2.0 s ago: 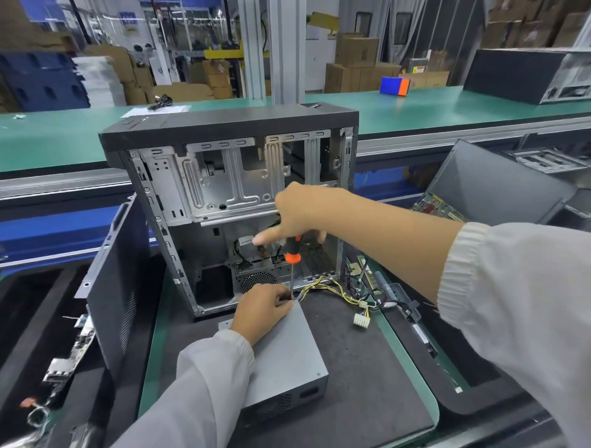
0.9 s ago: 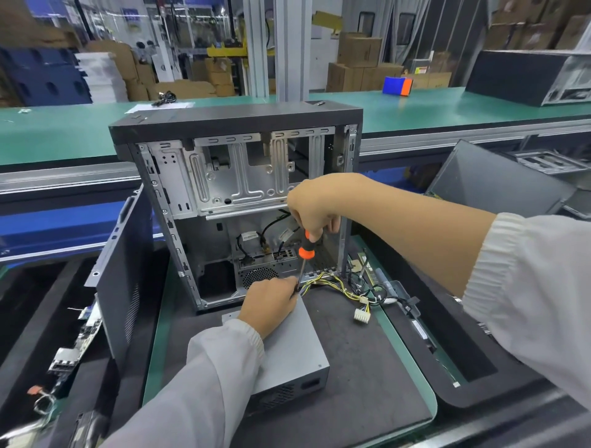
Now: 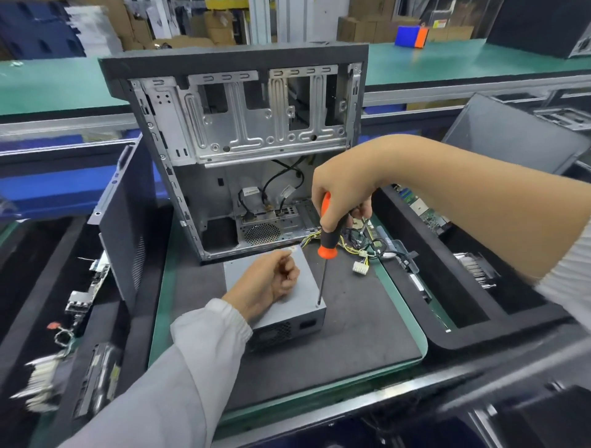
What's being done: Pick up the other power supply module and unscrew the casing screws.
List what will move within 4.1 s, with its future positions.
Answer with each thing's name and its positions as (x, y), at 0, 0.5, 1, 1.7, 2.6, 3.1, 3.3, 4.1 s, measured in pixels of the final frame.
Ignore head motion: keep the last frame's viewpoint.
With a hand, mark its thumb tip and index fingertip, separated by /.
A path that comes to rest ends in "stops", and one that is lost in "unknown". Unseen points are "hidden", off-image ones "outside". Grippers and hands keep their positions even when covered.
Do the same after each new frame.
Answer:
orange and black screwdriver: (328, 249) (327, 251) (325, 253) (320, 260) (319, 261) (328, 262) (331, 265) (323, 258)
left hand: (291, 253)/(288, 267) (322, 284)/(326, 277) (321, 284)/(325, 279) (322, 280)/(329, 276) (329, 278)/(328, 283) (340, 276)/(332, 282) (342, 277)/(339, 281) (336, 269)/(329, 278)
right hand: (322, 224)/(331, 222) (322, 224)/(331, 224) (321, 227)/(330, 226) (316, 247)/(310, 242) (302, 226)/(337, 222) (326, 258)/(306, 228) (305, 229)/(349, 227) (294, 232)/(347, 219)

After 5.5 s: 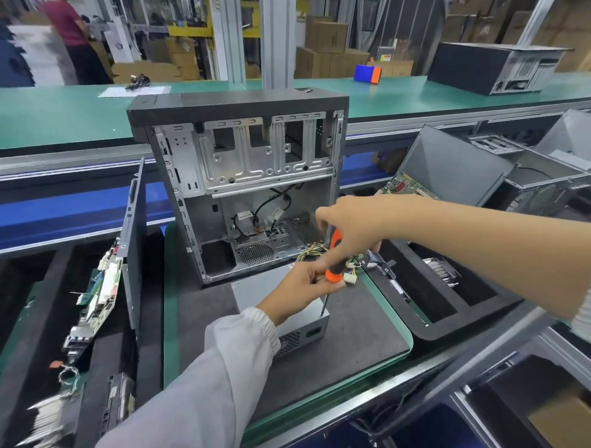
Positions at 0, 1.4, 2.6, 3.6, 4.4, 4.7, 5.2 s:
orange and black screwdriver: (334, 274) (325, 254) (264, 296) (251, 301) (250, 309) stops
left hand: (345, 281)/(344, 278) (300, 297)/(299, 304) (260, 334)/(244, 348) (256, 333)/(263, 321) (262, 313)/(270, 310) (263, 313)/(270, 311) (267, 310)/(264, 316)
right hand: (317, 264)/(332, 234) (330, 230)/(327, 230) (260, 270)/(262, 269) (251, 283)/(240, 279) (260, 296)/(235, 293) (240, 283)/(257, 269) (250, 303)/(235, 268)

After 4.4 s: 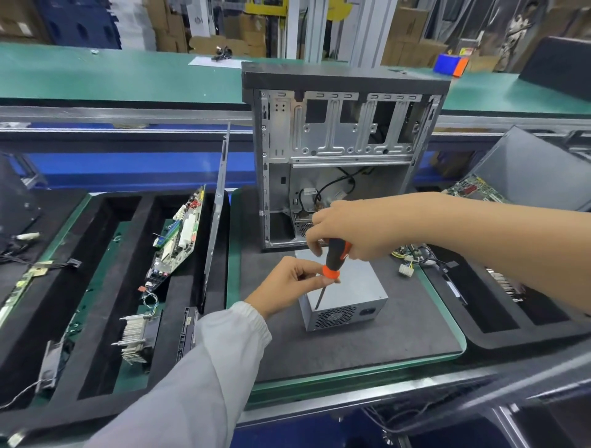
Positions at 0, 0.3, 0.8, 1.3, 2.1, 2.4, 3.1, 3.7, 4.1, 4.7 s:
orange and black screwdriver: (331, 271) (333, 270) (334, 269) (336, 271) (336, 269) (333, 268) (336, 268) (337, 270) (337, 272) (340, 257)
left hand: (337, 278)/(343, 277) (335, 279)/(340, 279) (339, 277)/(338, 281) (344, 277)/(331, 285) (340, 276)/(330, 280) (338, 275)/(340, 273) (340, 275)/(335, 276) (344, 276)/(338, 278) (341, 277)/(336, 279) (305, 305)/(306, 296)
right hand: (342, 260)/(319, 254) (324, 245)/(339, 236) (335, 263)/(321, 231) (321, 254)/(360, 232) (321, 239)/(359, 230) (312, 241)/(358, 226) (319, 249)/(356, 227) (344, 263)/(327, 232) (333, 253)/(333, 229) (354, 240)/(336, 230)

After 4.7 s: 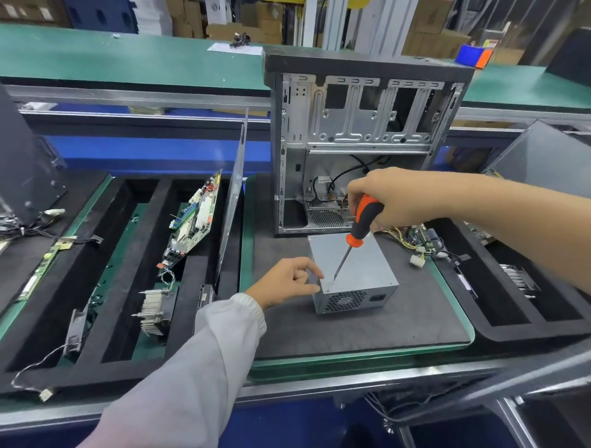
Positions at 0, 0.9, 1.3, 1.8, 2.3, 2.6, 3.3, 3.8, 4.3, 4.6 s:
orange and black screwdriver: (356, 238) (357, 228) (349, 245) (353, 248) (374, 248) (373, 248) (383, 248) (426, 249) (423, 247) (426, 235)
grey power supply module: (352, 275) (352, 275) (352, 275) (347, 276) (346, 277) (346, 276) (348, 277) (388, 283) (377, 280) (371, 288)
grey metal power supply cover: (352, 261) (352, 261) (352, 261) (348, 263) (347, 262) (349, 261) (354, 261) (397, 264) (391, 261) (391, 252)
left hand: (316, 286)/(318, 279) (275, 264)/(286, 262) (271, 281)/(288, 276) (276, 276)/(289, 270) (288, 285)/(292, 271) (286, 303)/(293, 289) (323, 269)/(327, 254) (375, 275)/(362, 255) (368, 276)/(371, 251) (371, 270)/(372, 250)
right hand: (370, 223)/(352, 212) (372, 234)/(375, 237) (361, 253)/(367, 252) (360, 262)/(372, 253) (374, 264)/(384, 263) (373, 261)/(385, 264) (380, 262)/(396, 270) (426, 264)/(438, 273) (424, 265)/(434, 272) (427, 254)/(440, 260)

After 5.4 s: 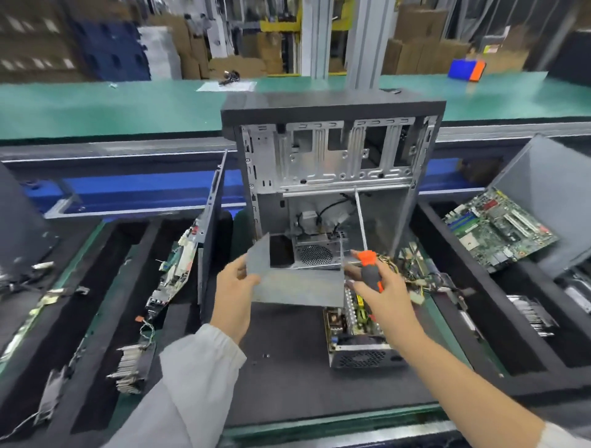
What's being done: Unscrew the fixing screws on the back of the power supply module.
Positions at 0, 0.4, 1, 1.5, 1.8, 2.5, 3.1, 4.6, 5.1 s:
orange and black screwdriver: (367, 258) (315, 276) (371, 284) (390, 292) (398, 270) (442, 266) (448, 269) (409, 250) (408, 239)
grey power supply module: (365, 330) (365, 330) (365, 329) (363, 329) (362, 330) (371, 322) (370, 319) (368, 319) (365, 317)
grey metal power supply cover: (294, 281) (271, 305) (272, 299) stops
left hand: (257, 282)/(265, 257) (238, 315)/(238, 287) (295, 299)/(301, 296) (355, 331)/(345, 351) (382, 359)/(371, 337) (368, 291)/(373, 291) (368, 289)/(371, 287) (379, 293)/(382, 283) (387, 273)/(393, 272)
right hand: (354, 285)/(346, 256) (314, 301)/(318, 297) (364, 301)/(370, 305) (384, 303)/(390, 310) (397, 277)/(399, 279) (446, 270)/(451, 265) (448, 268)/(452, 268) (394, 233)/(422, 229) (416, 227)/(413, 208)

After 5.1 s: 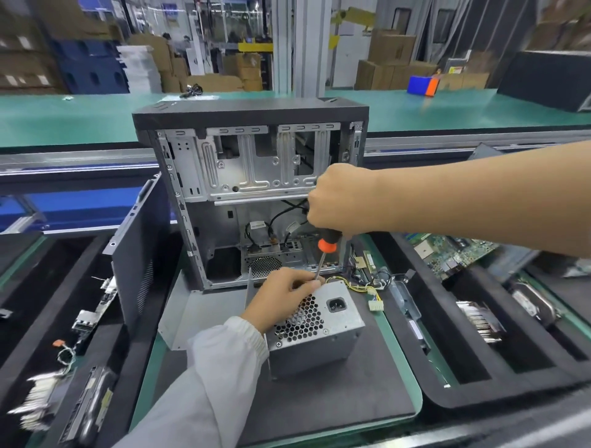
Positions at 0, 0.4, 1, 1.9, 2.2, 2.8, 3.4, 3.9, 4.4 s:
orange and black screwdriver: (328, 244) (313, 240) (311, 237) (316, 237) (318, 233) (337, 257) (340, 270) (343, 270) (337, 273)
left hand: (319, 281)/(326, 280) (313, 274)/(323, 268) (311, 266)/(323, 268) (312, 270)/(322, 269) (315, 286)/(315, 282) (293, 282)/(309, 282) (314, 294)/(327, 305) (329, 311)/(332, 306) (327, 312)/(329, 312)
right hand: (335, 231)/(331, 211) (293, 206)/(322, 195) (306, 213)/(291, 205) (281, 215)/(306, 196) (304, 205)/(315, 199) (318, 218)/(337, 218) (322, 238)/(340, 233) (328, 235)/(343, 234) (317, 241)/(334, 238)

